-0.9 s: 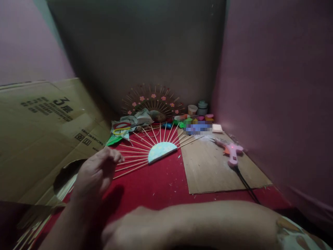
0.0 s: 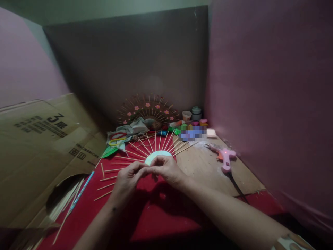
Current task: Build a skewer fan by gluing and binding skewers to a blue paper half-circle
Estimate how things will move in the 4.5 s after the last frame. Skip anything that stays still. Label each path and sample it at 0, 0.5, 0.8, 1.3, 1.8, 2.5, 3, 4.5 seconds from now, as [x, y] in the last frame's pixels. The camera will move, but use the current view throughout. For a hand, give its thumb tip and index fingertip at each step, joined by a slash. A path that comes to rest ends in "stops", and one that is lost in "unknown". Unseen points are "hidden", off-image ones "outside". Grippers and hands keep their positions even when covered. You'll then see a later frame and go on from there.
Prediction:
left hand: [149, 168]/[149, 171] [153, 162]/[154, 163] [156, 159]/[156, 159] [159, 159]/[159, 157] [159, 159]/[161, 154] [157, 157]/[163, 154] [157, 157]/[163, 155] [155, 157]/[161, 161]
right hand: [144, 171]/[150, 170] [151, 162]/[155, 163] [151, 160]/[157, 163] [153, 162]/[159, 164] [154, 161]/[160, 164] [157, 157]/[156, 159] [156, 158]/[159, 160] [154, 161]/[158, 163]

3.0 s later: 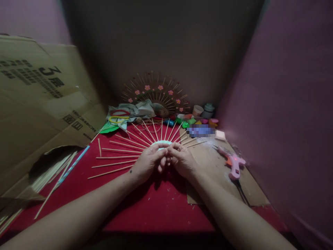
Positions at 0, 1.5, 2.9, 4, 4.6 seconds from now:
left hand: [169, 148]/[173, 146] [167, 147]/[172, 152] [168, 150]/[170, 151] [167, 149]/[170, 152] [165, 146]/[167, 161]

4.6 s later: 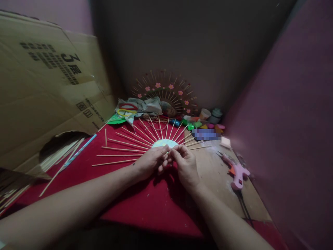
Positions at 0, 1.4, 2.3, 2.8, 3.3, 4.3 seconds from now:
skewer fan with blue paper half-circle: [165, 142] [167, 143] [179, 130] [180, 135] stops
left hand: [170, 144]/[170, 160] [158, 154]/[163, 138] [170, 149]/[168, 152] [168, 145]/[167, 144] [166, 143]/[165, 142] [166, 143]/[164, 142]
right hand: [171, 149]/[173, 152] [178, 149]/[179, 149] [188, 138]/[185, 135] [192, 140]/[189, 136] [192, 141]/[187, 136] [186, 143]/[185, 137]

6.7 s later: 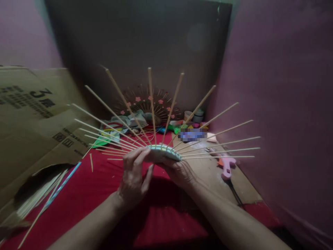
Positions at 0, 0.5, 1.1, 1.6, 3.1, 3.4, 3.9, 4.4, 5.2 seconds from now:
skewer fan with blue paper half-circle: [159, 150] [161, 149] [167, 144] [167, 144] [171, 142] [172, 144] [171, 144] [170, 144] [166, 146]
left hand: [150, 165]/[150, 149] [155, 168]/[157, 150] [150, 152]/[152, 152] [156, 156]/[156, 156] [155, 158]/[157, 157] [156, 159]/[158, 159] [155, 157]/[157, 157] stops
right hand: [159, 160]/[156, 151] [163, 158]/[158, 151] [172, 148]/[169, 144] [168, 150]/[168, 144] [167, 162]/[167, 145] [168, 155]/[167, 145] [166, 160]/[167, 144] [170, 150]/[170, 143] [170, 148]/[170, 146]

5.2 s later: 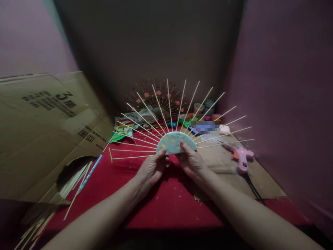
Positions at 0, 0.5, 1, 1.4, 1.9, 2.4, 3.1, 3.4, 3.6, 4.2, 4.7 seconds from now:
skewer fan with blue paper half-circle: [176, 139] [182, 132] [193, 132] [187, 133] [188, 133] [189, 133] [188, 134] [189, 133] [190, 133] [185, 131] [183, 132]
left hand: [167, 149]/[166, 148] [179, 166]/[179, 173] [196, 155]/[201, 132] [190, 156]/[189, 134] [187, 153]/[188, 135] [187, 151]/[188, 133] [187, 149]/[187, 130] [187, 150]/[190, 132] [188, 150]/[191, 132] [191, 161]/[189, 166] [175, 143]/[174, 144]
right hand: [181, 141]/[180, 139] [190, 134]/[186, 130] unknown

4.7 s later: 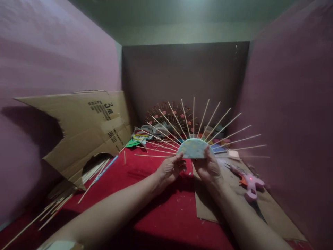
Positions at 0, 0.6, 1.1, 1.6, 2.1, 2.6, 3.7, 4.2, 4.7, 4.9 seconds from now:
skewer fan with blue paper half-circle: [193, 144] [190, 145] [189, 145] [191, 145] [188, 146] [186, 148] [187, 148] [192, 143] [195, 146] [195, 147]
left hand: [185, 153]/[184, 154] [181, 152]/[181, 152] [181, 151]/[181, 151] [186, 156]/[186, 157] [193, 160]/[192, 162] [186, 148]/[185, 151] [204, 187]/[201, 193] [183, 153]/[182, 160] [183, 156]/[182, 155] [180, 151]/[181, 154]
right hand: [206, 143]/[201, 141] [203, 145]/[203, 141] [203, 145]/[199, 143] [194, 149]/[192, 147] [189, 153]/[189, 151] [183, 160]/[183, 153] [188, 157]/[190, 151] [194, 154]/[194, 144] [198, 152]/[199, 147] [199, 153]/[198, 146]

